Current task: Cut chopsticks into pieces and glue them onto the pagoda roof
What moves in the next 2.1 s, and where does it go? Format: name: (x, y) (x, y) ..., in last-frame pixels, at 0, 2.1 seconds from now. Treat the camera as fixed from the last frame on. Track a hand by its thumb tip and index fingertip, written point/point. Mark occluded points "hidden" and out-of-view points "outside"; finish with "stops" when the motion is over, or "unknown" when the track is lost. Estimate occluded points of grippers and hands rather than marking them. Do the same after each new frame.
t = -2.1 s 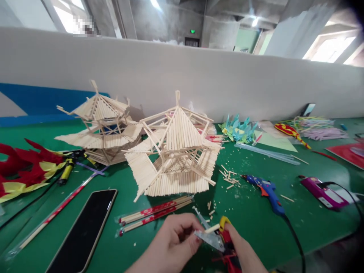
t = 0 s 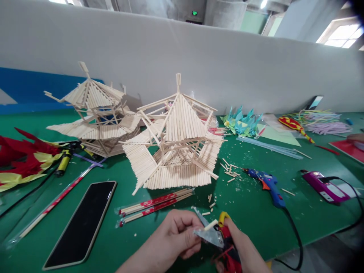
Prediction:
short wooden chopstick piece: (210, 225) (212, 208)
left hand: (207, 228)/(203, 244) (195, 221)/(193, 231)

